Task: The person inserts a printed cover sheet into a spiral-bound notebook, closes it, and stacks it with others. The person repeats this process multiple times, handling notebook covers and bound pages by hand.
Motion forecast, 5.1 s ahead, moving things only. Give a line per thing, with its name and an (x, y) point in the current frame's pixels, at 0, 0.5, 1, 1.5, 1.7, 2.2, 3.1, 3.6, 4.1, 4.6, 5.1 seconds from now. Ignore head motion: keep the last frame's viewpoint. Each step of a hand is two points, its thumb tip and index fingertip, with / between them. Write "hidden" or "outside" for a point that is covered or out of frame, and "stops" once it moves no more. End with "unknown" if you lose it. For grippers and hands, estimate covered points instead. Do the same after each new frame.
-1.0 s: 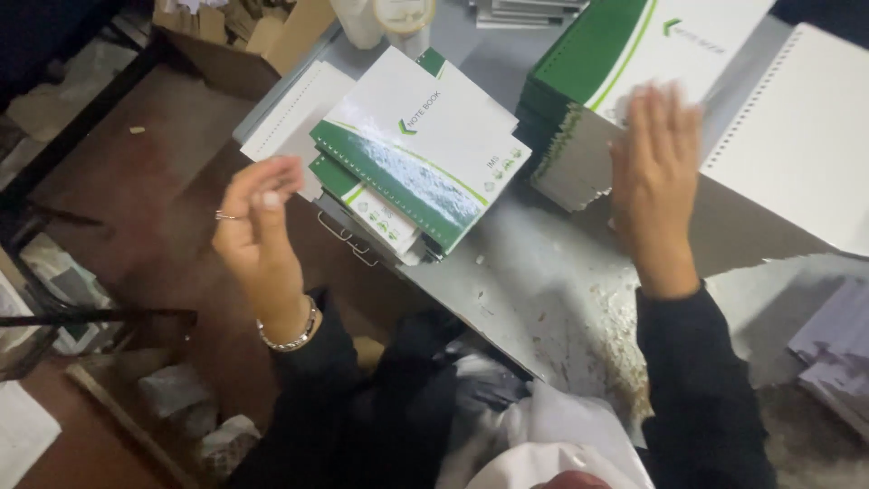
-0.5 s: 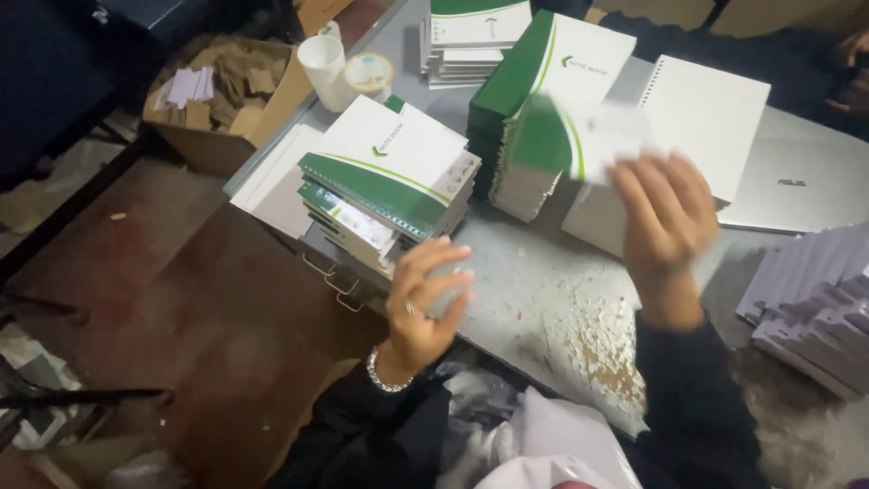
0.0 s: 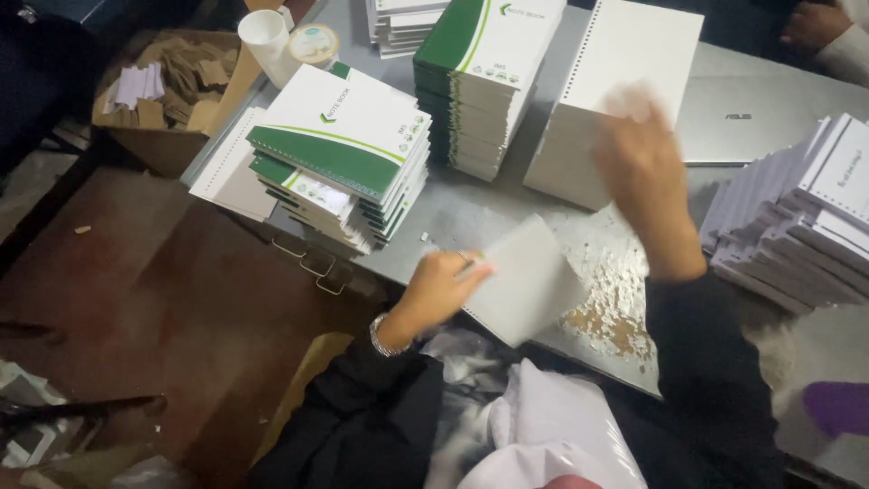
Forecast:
green and white notebook cover: (523, 281) (494, 256) (513, 267) (491, 259) (489, 254) (485, 246) stops
plain white punched cover: (634, 61) (641, 52) (635, 285) (617, 285) (617, 282) (644, 303) (616, 309) stops
block of printed punched pages: (845, 171) (845, 171) (845, 171) (845, 171) (845, 171) (845, 171) (845, 171) outside (832, 251) (565, 328) (618, 296)
left hand: (494, 267)/(483, 261) (475, 291)/(473, 281) (486, 299)/(484, 301) (464, 295)/(469, 298) (458, 293)/(460, 301) (463, 293)/(462, 313) (567, 319)/(572, 318) (550, 306)/(558, 310) (544, 268)/(591, 306) (503, 315)/(511, 304) (542, 281)/(560, 261)
right hand: (583, 144)/(594, 118) (658, 113)/(652, 113) (645, 347)/(641, 341) (637, 349)/(629, 341) (613, 340)/(625, 306) (623, 361)/(610, 341) outside outside (849, 285)/(850, 249) (581, 385)/(571, 358) (636, 342)/(652, 319)

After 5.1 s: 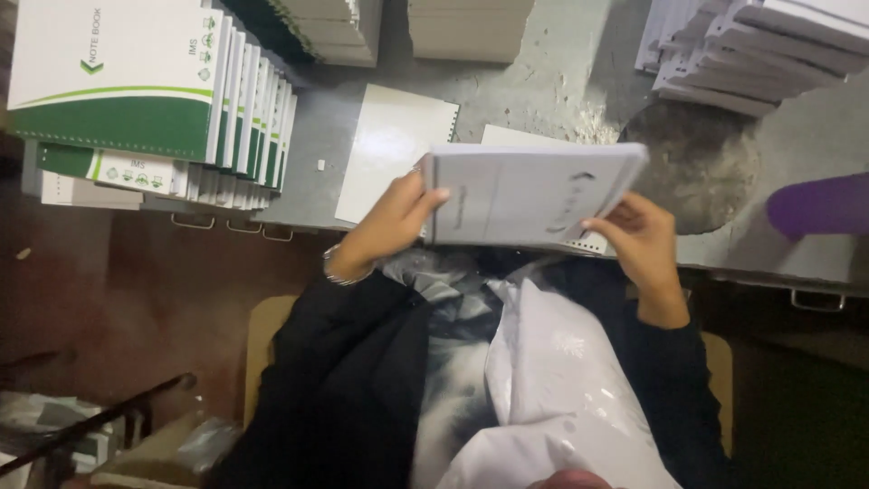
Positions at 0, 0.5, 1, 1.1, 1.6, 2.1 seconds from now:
block of printed punched pages: (532, 194) (566, 198) (567, 191) (567, 194) (571, 184) (553, 185)
left hand: (448, 199)/(463, 167) (497, 188)/(505, 160) (494, 202)/(492, 172) (492, 201)/(491, 176) (500, 194)/(484, 158) (499, 203)/(477, 176)
right hand: (578, 226)/(593, 194) (616, 219)/(620, 209) (603, 223)/(620, 201) (609, 223)/(623, 205) (609, 229)/(633, 202) (591, 233)/(617, 198)

